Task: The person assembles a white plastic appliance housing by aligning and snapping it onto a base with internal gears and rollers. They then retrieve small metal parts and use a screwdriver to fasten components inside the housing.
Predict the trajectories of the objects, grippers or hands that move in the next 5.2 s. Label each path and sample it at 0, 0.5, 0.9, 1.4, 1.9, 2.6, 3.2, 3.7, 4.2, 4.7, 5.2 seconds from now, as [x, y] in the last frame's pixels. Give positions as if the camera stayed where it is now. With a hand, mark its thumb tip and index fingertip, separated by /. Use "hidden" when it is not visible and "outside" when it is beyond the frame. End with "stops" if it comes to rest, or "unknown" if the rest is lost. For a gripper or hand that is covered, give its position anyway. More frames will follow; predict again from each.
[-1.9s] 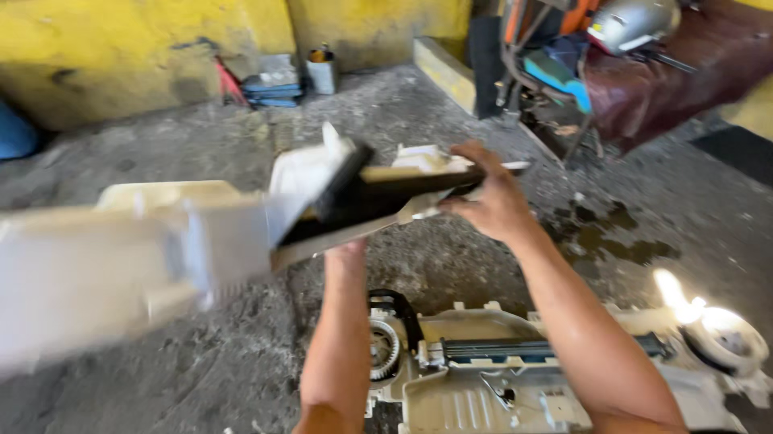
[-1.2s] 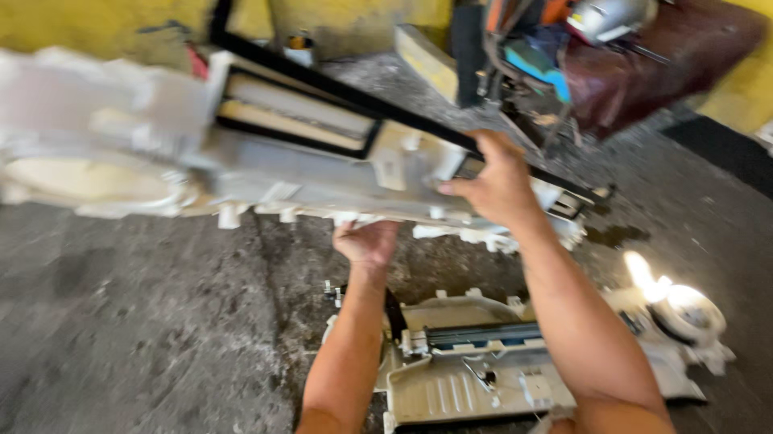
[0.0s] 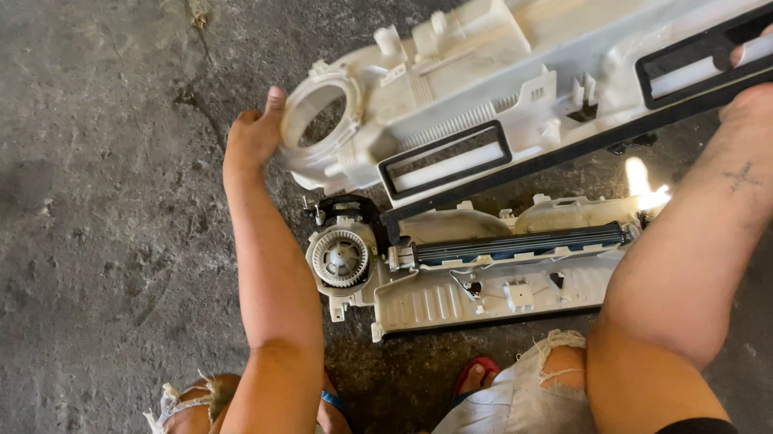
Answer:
white plastic housing cover: [580, 66] [578, 134] [576, 171] [516, 265] [520, 263] [528, 257] [524, 259] [520, 258] [519, 260] [519, 259] [512, 264]
black wire with cream connector: [472, 289] [472, 289] [472, 289] hidden hidden hidden hidden hidden hidden [494, 299] [488, 303]
left hand: [282, 91]/[263, 116] [330, 126]/[321, 142] [324, 135]/[300, 114] [320, 278]/[301, 249] [317, 270]/[297, 254] [315, 236]/[303, 231] [314, 238]/[296, 231] [309, 236]/[293, 232] [309, 238]/[296, 238] [309, 240]/[295, 240] [313, 247]/[294, 240]
right hand: [730, 7]/[726, 14] [702, 68]/[704, 62] [693, 190]/[703, 179] [569, 304]/[568, 295] [579, 310]/[577, 298] [527, 314]/[515, 304] [510, 314]/[501, 308] [541, 327]/[537, 316] [527, 309]/[519, 301] [519, 299]/[508, 288] [529, 327]/[536, 324]

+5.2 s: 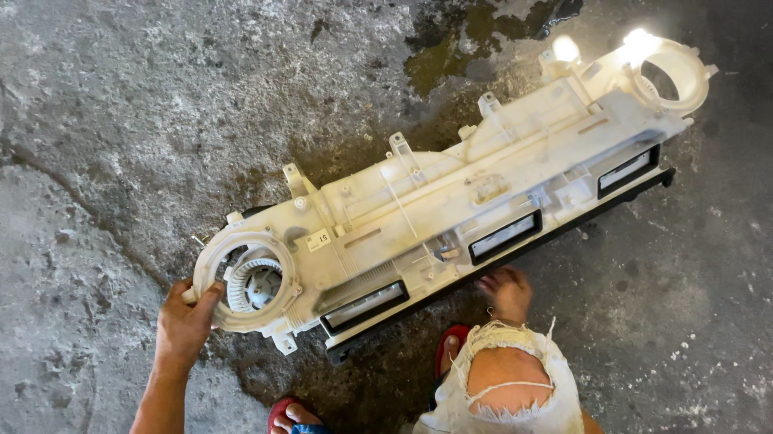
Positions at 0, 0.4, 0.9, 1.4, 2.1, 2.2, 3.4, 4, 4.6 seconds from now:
white plastic housing cover: [455, 209] [455, 209] [459, 208] [459, 211] [429, 224] [433, 223] [431, 222] [441, 230] [439, 221]
black wire with cream connector: [448, 253] [444, 252] [453, 245] [440, 269] [440, 269] [440, 269] [440, 269] [428, 275] [419, 262]
left hand: [220, 286]/[200, 282] [226, 286]/[208, 282] [233, 290]/[215, 286] [235, 293]/[213, 290] [217, 312]/[201, 304] [222, 309]/[204, 304] [211, 291]/[195, 297] [226, 298]/[222, 297] [201, 287]/[193, 293]
right hand: [496, 264]/[503, 257] [458, 268]/[452, 254] [463, 247]/[465, 235] [551, 230]/[577, 226] [505, 245]/[515, 237] [506, 245]/[512, 237] [570, 196]/[587, 191] [442, 289]/[449, 278] [433, 280]/[428, 255]

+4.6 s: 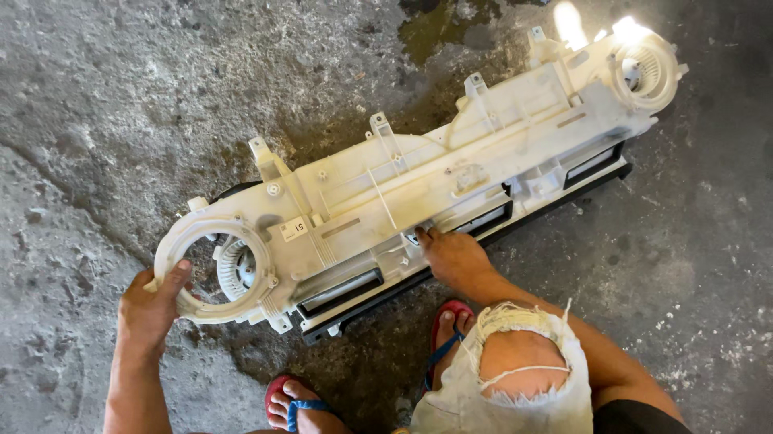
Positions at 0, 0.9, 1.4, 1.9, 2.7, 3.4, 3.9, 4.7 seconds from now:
white plastic housing cover: [435, 195] [428, 204] [430, 200] [435, 197] [435, 198] [433, 180] [420, 184] [392, 178]
black wire with cream connector: [418, 237] [436, 234] [424, 238] [428, 241] [426, 239] [433, 251] stops
left hand: [186, 265]/[178, 272] [207, 275]/[196, 283] [208, 278]/[193, 287] [208, 276]/[191, 287] [207, 280]/[194, 291] [215, 260]/[218, 263] [218, 273]/[206, 268] [195, 279]/[197, 270]
right hand: [429, 256]/[424, 231] [436, 254]/[428, 235] [426, 254]/[422, 237] [433, 248]/[431, 242] [426, 241]/[423, 231] [464, 226]/[462, 206] [435, 154]/[440, 120] [416, 136]/[439, 144]

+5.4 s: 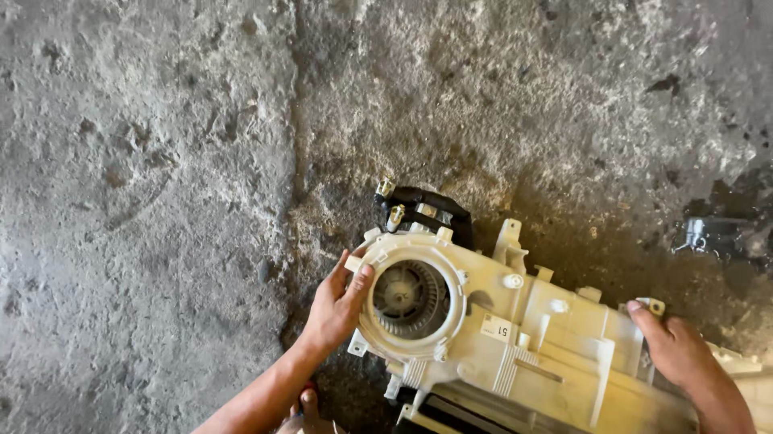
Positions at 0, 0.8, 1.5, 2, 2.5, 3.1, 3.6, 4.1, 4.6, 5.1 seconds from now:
white plastic housing cover: [628, 386] [618, 399] [631, 413] [626, 411] [613, 395] [614, 419] outside [560, 392] [538, 366] [552, 370]
left hand: [367, 271]/[360, 250] [362, 284]/[351, 250] [367, 283]/[358, 250] [351, 273]/[348, 247] [356, 275]/[345, 245] [380, 278]/[363, 242] [371, 304]/[370, 264] [372, 313]/[365, 258] [362, 301]/[353, 256] [367, 295]/[342, 254]
right hand: [638, 307]/[647, 338] [621, 311]/[623, 323] [633, 320]/[634, 337] [623, 314]/[629, 346] [601, 302]/[610, 340] [538, 312]/[563, 270] [473, 321]/[473, 255] [465, 304]/[480, 251] [459, 311]/[467, 236] [558, 320]/[582, 251]

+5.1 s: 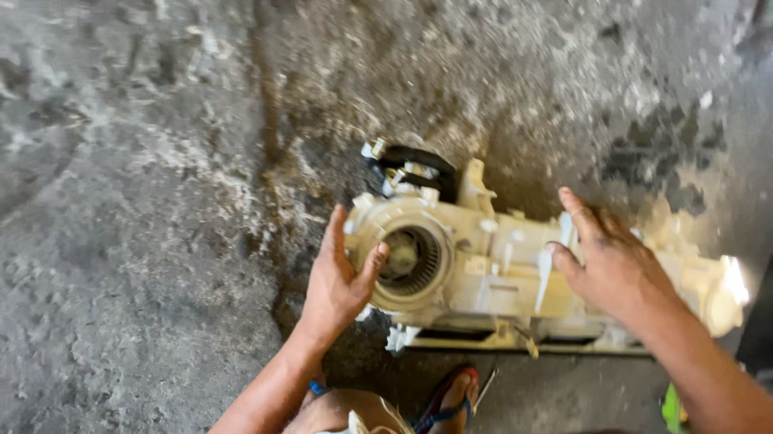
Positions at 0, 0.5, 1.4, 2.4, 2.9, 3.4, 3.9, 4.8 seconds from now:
white plastic housing cover: [562, 287] [577, 303] [572, 319] [550, 307] [536, 300] [545, 307] [542, 308] [549, 310]
black wire with cream connector: [530, 346] [530, 346] [562, 350] [550, 377] stops
left hand: [380, 245]/[339, 206] [372, 241]/[335, 199] [501, 340]/[514, 327] [491, 332]/[499, 330] [509, 342]/[506, 318] [538, 260]/[535, 200] [542, 251]/[510, 220] [547, 240]/[515, 218]
right hand: [550, 246]/[570, 185] [565, 353]/[567, 329] [548, 343]/[558, 342] [562, 353]/[556, 342] [535, 339]/[516, 352] [690, 334]/[665, 333] [673, 335]/[652, 334] [706, 338]/[713, 349]

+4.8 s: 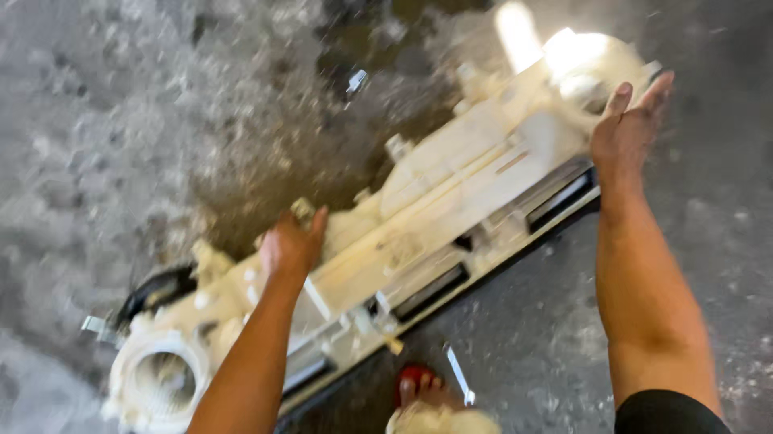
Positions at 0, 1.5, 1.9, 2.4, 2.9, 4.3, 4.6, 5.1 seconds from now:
black wire with cream connector: [393, 344] [364, 324] [370, 319] [376, 313] [373, 320] [375, 322] [365, 337] [365, 337]
left hand: [325, 211]/[293, 221] [370, 383]/[379, 361] [371, 381]/[374, 366] [370, 380]/[376, 366] [369, 374]/[382, 354] [378, 368]/[383, 356] [371, 365]/[381, 350] [321, 276]/[293, 250]
right hand: [623, 85]/[670, 75] [381, 334]/[375, 320] [393, 311]/[398, 297] [398, 326]/[395, 312] [373, 316]/[370, 301] [374, 312]/[367, 309] [378, 332]/[367, 306] [464, 163]/[436, 161]

